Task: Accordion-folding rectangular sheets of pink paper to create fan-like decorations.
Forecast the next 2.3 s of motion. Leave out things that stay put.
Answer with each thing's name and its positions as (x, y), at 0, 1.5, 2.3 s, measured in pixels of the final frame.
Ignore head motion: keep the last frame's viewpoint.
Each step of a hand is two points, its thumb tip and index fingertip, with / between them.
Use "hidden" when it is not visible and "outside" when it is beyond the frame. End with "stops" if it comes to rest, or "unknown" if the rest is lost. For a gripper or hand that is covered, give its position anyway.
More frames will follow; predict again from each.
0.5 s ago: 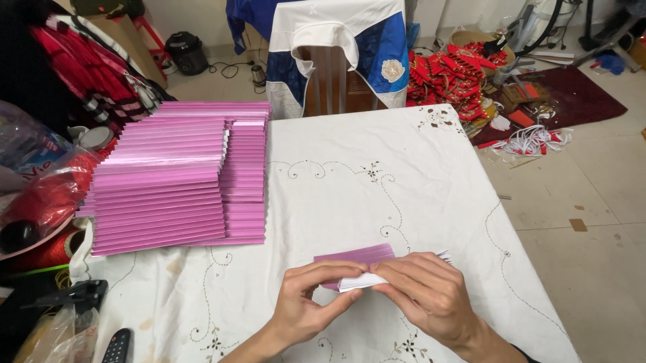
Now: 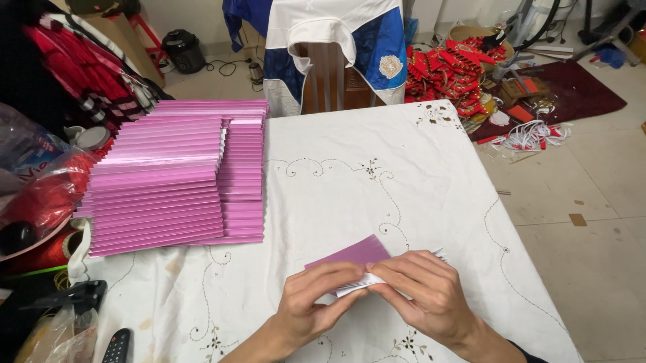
partly pleated pink paper sheet with white back: (361, 267) (373, 256) (391, 207)
left hand: (364, 290)/(360, 271) (347, 280)/(353, 272) (352, 249)/(339, 228)
right hand: (371, 281)/(370, 270) (362, 277)/(363, 271) (355, 263)/(360, 257)

